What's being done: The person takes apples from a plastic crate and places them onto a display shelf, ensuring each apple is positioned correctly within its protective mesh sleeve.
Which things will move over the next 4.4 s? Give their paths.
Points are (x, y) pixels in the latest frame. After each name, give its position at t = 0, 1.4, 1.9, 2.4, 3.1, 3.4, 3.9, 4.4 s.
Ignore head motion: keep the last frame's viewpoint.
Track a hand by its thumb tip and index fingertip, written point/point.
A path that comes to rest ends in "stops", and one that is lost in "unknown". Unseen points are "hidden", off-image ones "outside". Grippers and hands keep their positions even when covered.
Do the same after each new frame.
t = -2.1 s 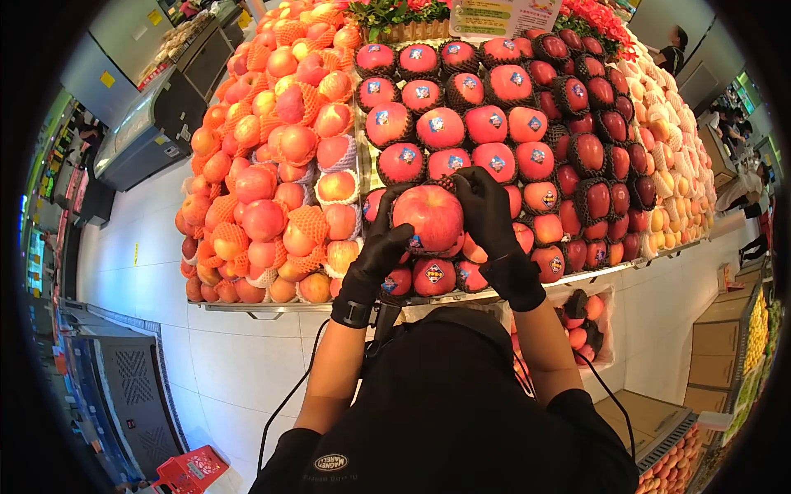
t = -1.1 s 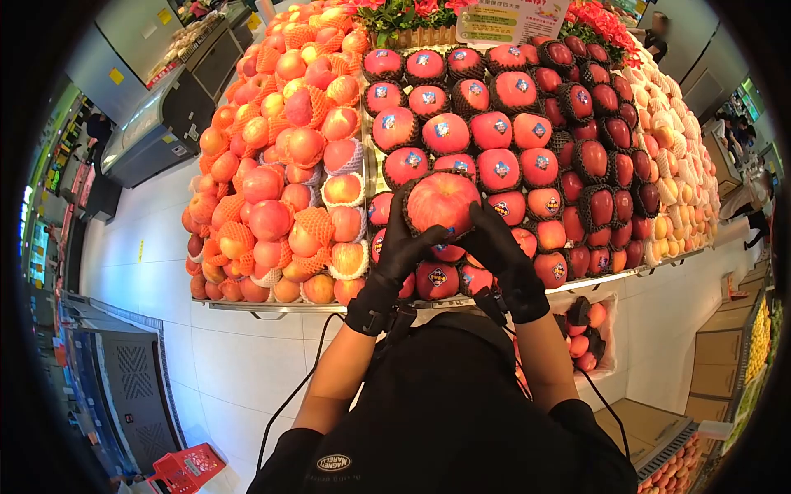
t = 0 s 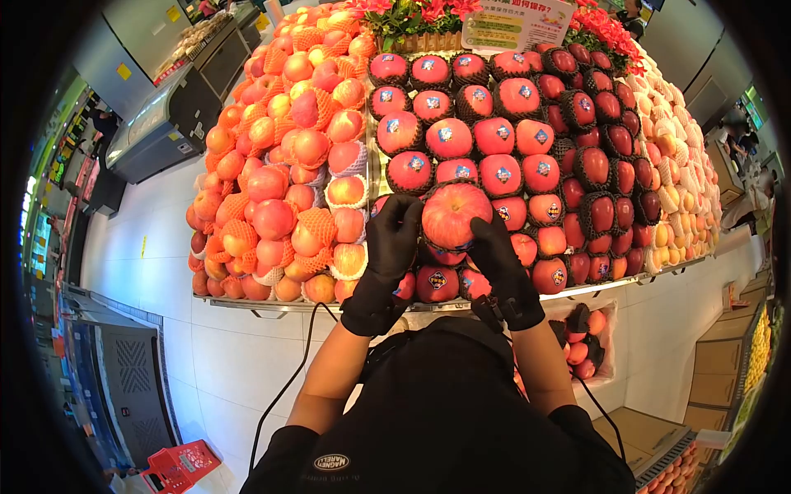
large red apple with blue sticker: (456, 216) (456, 221) (461, 219) (460, 210) (457, 214) (459, 212) (474, 205) (465, 205)
black foam mesh sleeve: (450, 189) (454, 193) (455, 193) (460, 185) (477, 195) (475, 193) (465, 184) (456, 185)
left hand: (417, 208)/(416, 204) (428, 207)/(429, 193) (429, 203)/(435, 192) (427, 206)/(437, 187) (433, 215)/(439, 199) (435, 217)/(442, 196) (444, 206)/(438, 183) (446, 214)/(433, 176)
right hand: (470, 221)/(466, 200) (466, 225)/(470, 196) (465, 224)/(469, 195) (459, 216)/(474, 185) (453, 220)/(473, 188) (453, 221)/(477, 189) (483, 205)/(475, 192) (471, 212)/(479, 182)

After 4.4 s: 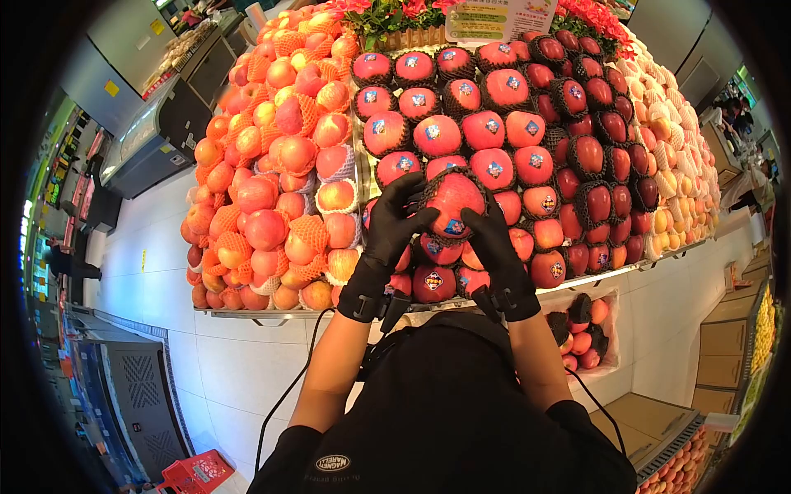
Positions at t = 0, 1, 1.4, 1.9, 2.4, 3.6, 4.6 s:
large red apple with blue sticker: (455, 205) (458, 204) (444, 216) (438, 219) (432, 231) (429, 223) (414, 226)
black foam mesh sleeve: (445, 185) (447, 182) (443, 204) (438, 209) (432, 223) (433, 220) (419, 225)
left hand: (436, 216)/(420, 177) (432, 217)/(424, 183) (428, 221)/(432, 189) (423, 218)/(423, 186) (425, 222)/(431, 209) (407, 206)/(418, 192) (375, 199)/(401, 200)
right hand: (461, 213)/(469, 180) (458, 218)/(468, 179) (444, 234)/(457, 183) (442, 221)/(450, 182) (451, 208)/(442, 207) (461, 198)/(449, 185) (443, 252)/(431, 196)

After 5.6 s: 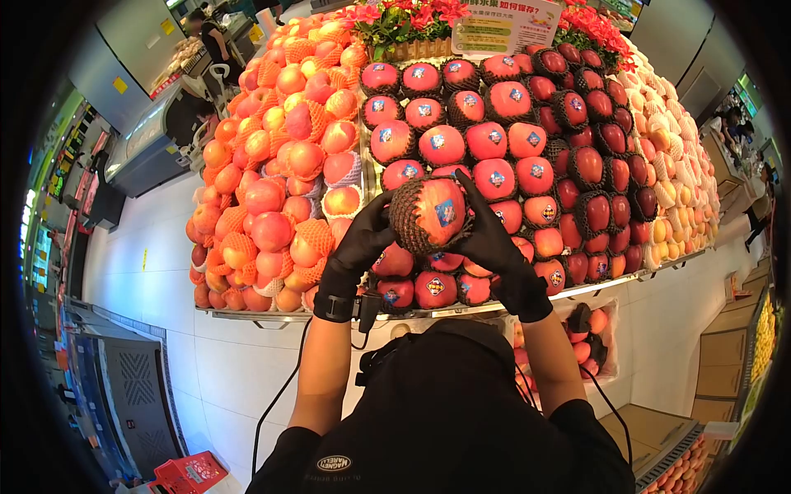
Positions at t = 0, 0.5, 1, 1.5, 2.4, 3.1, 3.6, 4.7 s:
large red apple with blue sticker: (433, 214) (442, 215) (477, 208) (449, 210) (447, 212) (449, 216) (454, 220) (443, 217)
black foam mesh sleeve: (414, 216) (427, 216) (492, 205) (434, 203) (433, 205) (434, 209) (439, 210) (431, 208)
left hand: (399, 224)/(406, 195) (405, 215)/(408, 199) (409, 219)/(412, 213) (425, 224)/(415, 215) (407, 219)/(415, 221) (407, 224)/(416, 224) (413, 227)/(418, 228) (407, 226)/(408, 224)
right hand: (435, 246)/(455, 172) (435, 248)/(460, 174) (458, 239)/(473, 195) (436, 241)/(469, 185) (440, 242)/(466, 193) (440, 244)/(468, 199) (444, 248)/(476, 202) (432, 244)/(458, 200)

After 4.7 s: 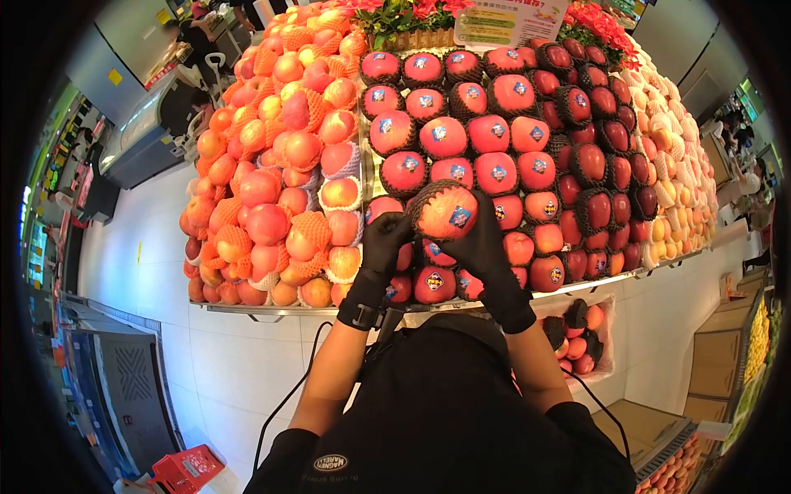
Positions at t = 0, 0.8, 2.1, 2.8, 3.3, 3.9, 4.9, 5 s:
large red apple with blue sticker: (446, 212) (437, 231) (535, 214) (544, 211) (491, 219) stops
black foam mesh sleeve: (433, 203) (431, 221) (532, 215) (540, 212) (487, 220) stops
left hand: (407, 219)/(408, 218) (419, 226)/(420, 210) (337, 220)/(357, 219) (352, 219)/(365, 219) (363, 226)/(376, 223) (364, 227)/(376, 226) (344, 223)/(345, 249) (346, 224)/(344, 251)
right hand: (434, 240)/(461, 195) (440, 257)/(453, 203) (521, 235)/(546, 197) (540, 230)/(562, 191) (493, 244)/(498, 191) (508, 240)/(516, 196) (528, 252)/(528, 254) (527, 256)/(530, 262)

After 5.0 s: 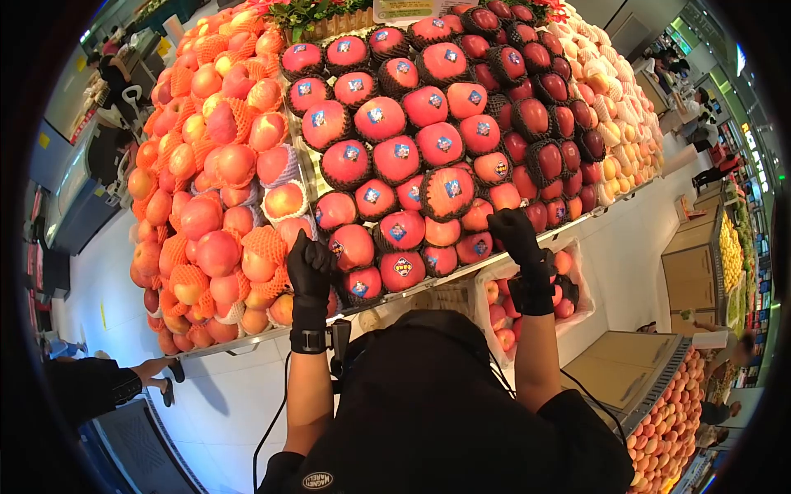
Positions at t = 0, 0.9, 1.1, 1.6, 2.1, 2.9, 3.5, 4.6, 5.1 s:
black foam mesh sleeve: hidden hidden hidden (528, 285) (528, 285) (529, 285) (537, 276) (509, 264) (494, 281)
left hand: (299, 232)/(304, 261) (313, 228)/(315, 254) (321, 227)/(320, 256) (376, 228)/(374, 257) (443, 233)/(443, 260) (436, 249)/(438, 272) (446, 250)/(449, 272) (507, 277)/(505, 266) (481, 284)/(488, 270)
right hand: (491, 220)/(495, 225) (511, 278)/(509, 270) (514, 284)/(512, 283) (521, 305)/(520, 303) (531, 333)/(529, 334) (527, 305)/(528, 298) (539, 295)/(540, 290) (521, 278)/(520, 263) (519, 284)/(518, 276)

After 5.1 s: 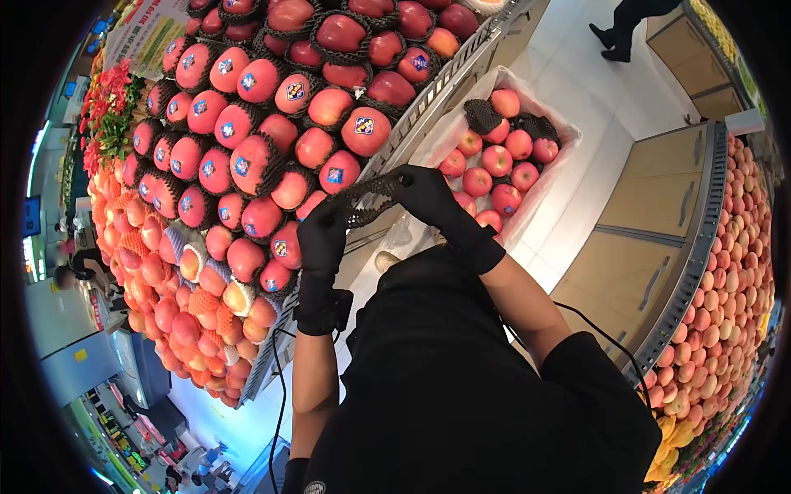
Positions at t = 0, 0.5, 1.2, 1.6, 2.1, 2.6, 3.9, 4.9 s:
black foam mesh sleeve: (368, 200) (366, 203) (366, 210) (367, 208) (372, 206) (364, 210) (358, 205) (284, 227)
pinkish-red apple: (497, 161) (497, 161) (497, 161) (497, 161) (497, 161) (497, 161) (495, 153) (446, 114)
left hand: (344, 219)/(343, 199) (366, 229)/(358, 207) (369, 235)/(360, 217) (368, 232)/(360, 215) (372, 228)/(363, 210) (365, 233)/(356, 216) (357, 226)/(349, 208) (285, 255)/(281, 242)
right hand: (390, 188)/(389, 177) (462, 171)/(454, 167) (505, 162)/(503, 161) (498, 179)/(502, 173) (488, 191)/(490, 177) (507, 176)/(516, 168) (484, 157)/(503, 142) (464, 106)/(445, 110)

